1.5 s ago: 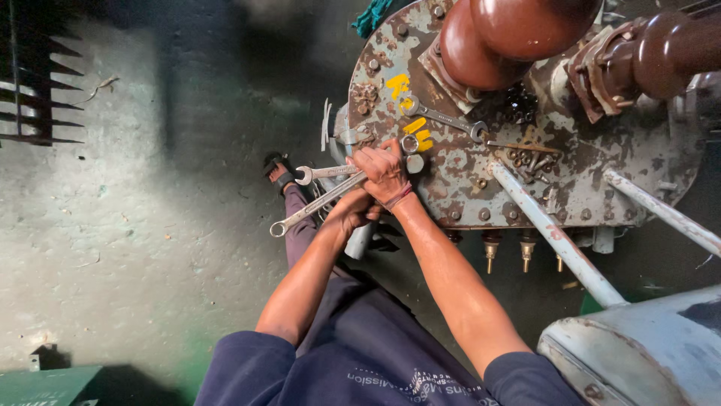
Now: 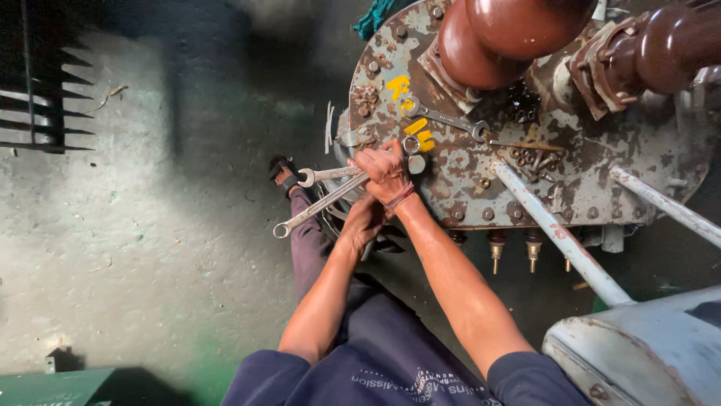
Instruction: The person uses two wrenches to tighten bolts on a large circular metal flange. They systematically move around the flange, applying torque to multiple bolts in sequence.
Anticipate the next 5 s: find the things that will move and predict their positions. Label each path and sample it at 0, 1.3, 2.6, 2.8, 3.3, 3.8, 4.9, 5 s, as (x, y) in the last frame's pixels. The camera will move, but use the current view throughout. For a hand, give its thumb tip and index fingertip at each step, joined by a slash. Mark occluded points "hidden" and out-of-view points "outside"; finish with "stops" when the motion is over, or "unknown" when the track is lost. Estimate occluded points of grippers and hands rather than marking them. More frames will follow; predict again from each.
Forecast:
left hand: (384, 191)/(388, 185) (384, 185)/(387, 190) (382, 194)/(386, 192) (379, 186)/(387, 194) (389, 184)/(393, 189) (387, 187)/(386, 192) (391, 195)/(384, 170) (391, 195)/(380, 168)

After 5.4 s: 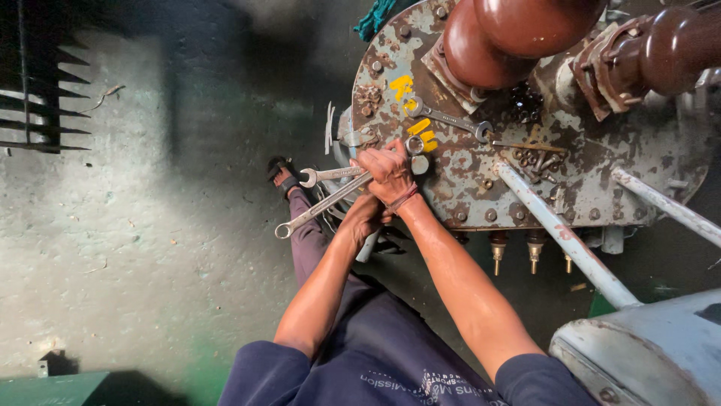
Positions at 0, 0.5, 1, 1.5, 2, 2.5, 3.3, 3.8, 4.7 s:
long double ring wrench: (347, 188) (347, 188) (346, 188) (345, 189) (347, 189) (346, 189) (346, 189) (347, 188) (403, 242)
open-end wrench: (347, 171) (347, 171) (347, 171) (345, 172) (346, 173) (345, 173) (346, 172) (346, 172) (348, 209)
left hand: (386, 187)/(388, 194) (385, 195)/(394, 191) (381, 194)/(386, 191) (382, 200)/(383, 184) (379, 194)/(382, 181) (382, 181)/(395, 185) (381, 191)/(389, 188) (385, 192)/(388, 176) (356, 202)/(365, 194)
right hand: (354, 161)/(363, 165) (351, 160)/(366, 166) (351, 161)/(365, 166) (351, 161)/(364, 165) (351, 161)/(364, 165) (351, 160)/(366, 166) (351, 161)/(366, 166) (352, 163)/(366, 166) (401, 254)/(407, 261)

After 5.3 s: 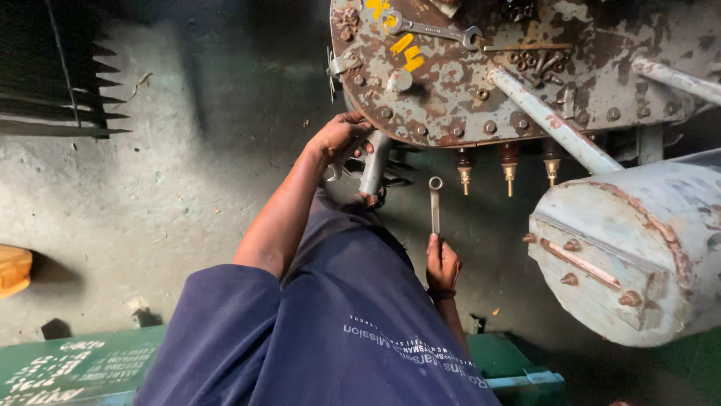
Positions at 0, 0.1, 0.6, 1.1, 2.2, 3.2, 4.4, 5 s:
long double ring wrench: (436, 229) (432, 230) (432, 180) (397, 180) (407, 177) (442, 152) (448, 139) (439, 139)
open-end wrench: (341, 152) (339, 152) (361, 111) hidden (355, 169) (363, 152) (363, 151) (354, 171)
left hand: (367, 125)/(377, 117) (370, 128)/(383, 121) (384, 107)/(388, 126) (394, 109)/(388, 109) (387, 109)/(380, 127) (396, 92)/(393, 118) (398, 85)/(389, 109) (376, 110)/(369, 129)
right hand: (435, 236)/(430, 251) (421, 234)/(428, 252) (429, 175)/(432, 199) (408, 163)/(407, 188) (405, 174)/(410, 196) (419, 142)/(455, 174) (436, 132)/(459, 167) (433, 139)/(465, 154)

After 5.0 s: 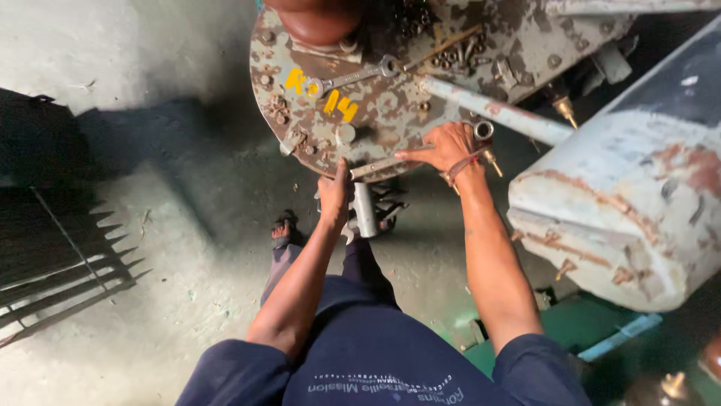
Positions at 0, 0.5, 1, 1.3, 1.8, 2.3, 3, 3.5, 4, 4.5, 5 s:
long double ring wrench: (408, 158) (408, 165) (412, 151) (412, 152) (401, 129) (422, 148) (423, 156) (433, 134) (446, 122) (438, 189) (462, 221)
open-end wrench: (348, 220) (342, 222) (345, 221) (346, 219) (335, 204) (372, 258) outside (366, 195) (412, 177) (433, 206) (455, 215)
left hand: (342, 159)/(344, 176) (338, 161)/(345, 171) (349, 160)/(348, 168) (346, 159)/(345, 169) (333, 132)/(339, 146) (378, 237)/(376, 234) (439, 320)/(443, 308) (385, 183)/(387, 189) (387, 147)/(389, 148) (388, 176)/(406, 172) (414, 49)/(415, 37)
right hand: (403, 161)/(439, 159) (401, 172)/(426, 172) (404, 158)/(443, 153) (402, 160)/(443, 156) (386, 135)/(429, 134) (410, 152)/(442, 158) (420, 155)/(446, 162) (407, 140)/(438, 141) (425, 129)/(455, 120) (425, 195)/(431, 196) (445, 221)/(463, 228)

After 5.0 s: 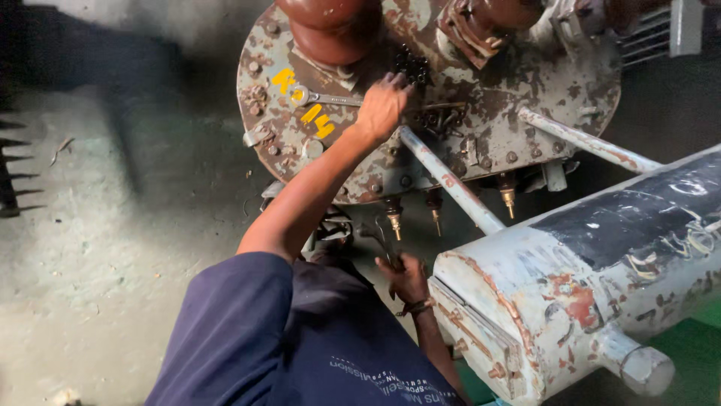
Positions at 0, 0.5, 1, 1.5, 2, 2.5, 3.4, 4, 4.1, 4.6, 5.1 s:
long double ring wrench: (394, 265) (377, 284) (399, 269) (407, 277) (409, 249) (404, 183) (370, 172) (362, 171) stops
open-end wrench: (390, 257) (375, 273) (390, 250) (390, 262) (392, 231) (397, 171) (358, 158) (348, 159) stops
left hand: (404, 97)/(409, 87) (427, 93)/(432, 80) (383, 213)/(383, 213) (367, 246)/(372, 241) (341, 199)/(345, 192) (350, 175)/(352, 168) (344, 182)/(340, 174) (338, 180)/(332, 172) (339, 181)/(333, 171) (335, 184)/(330, 172) (333, 180)/(335, 170)
right hand: (379, 260)/(393, 272) (362, 281)/(375, 291) (390, 272)/(404, 270) (400, 280)/(411, 275) (396, 248)/(404, 245) (384, 182)/(396, 186) (342, 181)/(359, 172) (334, 183)/(353, 174) stops

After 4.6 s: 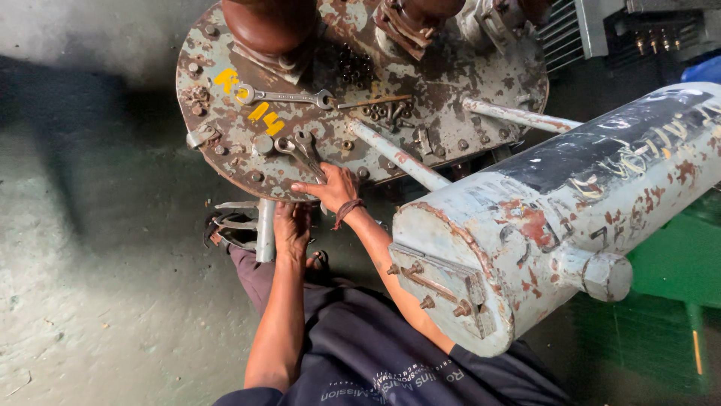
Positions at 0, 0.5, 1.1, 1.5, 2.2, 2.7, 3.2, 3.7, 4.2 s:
left hand: (296, 194)/(290, 183) (293, 189)/(294, 180) (297, 190)/(295, 181) (293, 178)/(303, 184) (293, 181)/(300, 184) (293, 184)/(294, 179) (295, 193)/(292, 182) (288, 181)/(291, 182) (287, 184)/(296, 180)

